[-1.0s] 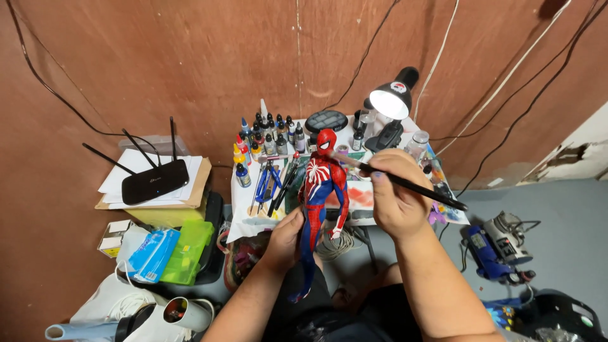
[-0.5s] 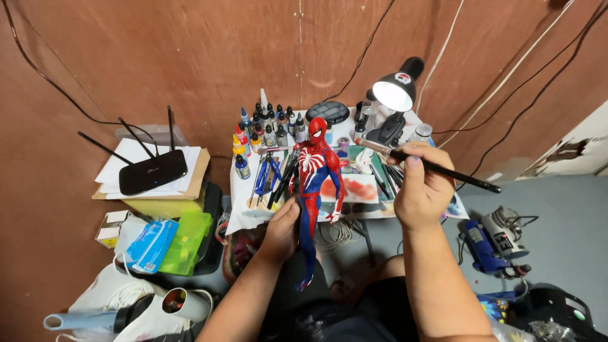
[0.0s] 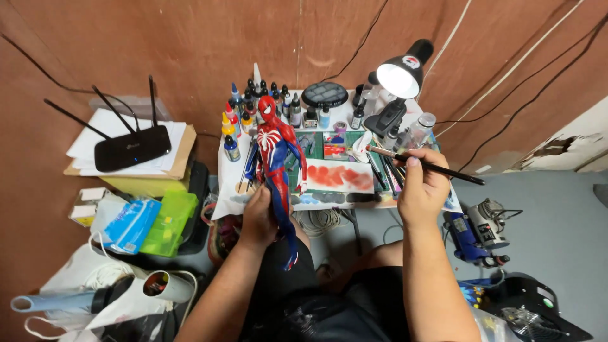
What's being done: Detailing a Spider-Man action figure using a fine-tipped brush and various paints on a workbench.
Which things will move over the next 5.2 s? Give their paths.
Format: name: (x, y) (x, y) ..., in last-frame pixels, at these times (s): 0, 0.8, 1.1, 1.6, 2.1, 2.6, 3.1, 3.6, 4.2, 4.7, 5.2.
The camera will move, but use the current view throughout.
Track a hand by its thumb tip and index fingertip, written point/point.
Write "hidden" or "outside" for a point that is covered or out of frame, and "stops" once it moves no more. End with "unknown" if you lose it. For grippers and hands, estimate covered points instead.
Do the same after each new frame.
red and blue Spider-Man action figure: (275, 173) (294, 163) (293, 161) (302, 165) (306, 164) (329, 157) stops
black-handled paintbrush: (425, 164) (343, 130) (349, 129) (374, 150) (380, 150) (380, 149) (378, 144) (379, 146) (378, 147) (380, 152) (375, 151)
left hand: (270, 192)/(284, 188) (281, 175)/(290, 165) (283, 173)/(291, 164) (291, 176)/(298, 170) (297, 176)/(304, 169) (322, 171)/(328, 167) stops
right hand: (414, 156)/(411, 154) (335, 138)/(338, 141) (341, 131)/(341, 134) (365, 151)/(365, 154) (371, 151)/(371, 156) (373, 147)/(372, 151) (370, 149)/(373, 157) (369, 148)/(376, 156) (368, 155)/(372, 162) (372, 152)/(377, 157) (367, 155)/(373, 162)

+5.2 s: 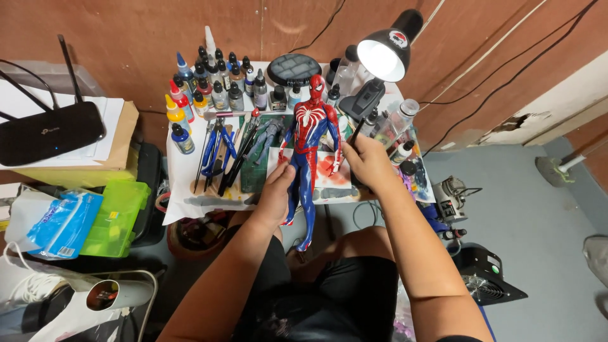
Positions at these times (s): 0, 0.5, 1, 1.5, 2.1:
right hand: (344, 145)/(349, 152) (350, 136)/(357, 146) (350, 140)/(355, 149) (352, 144)/(354, 151) (351, 144)/(362, 155)

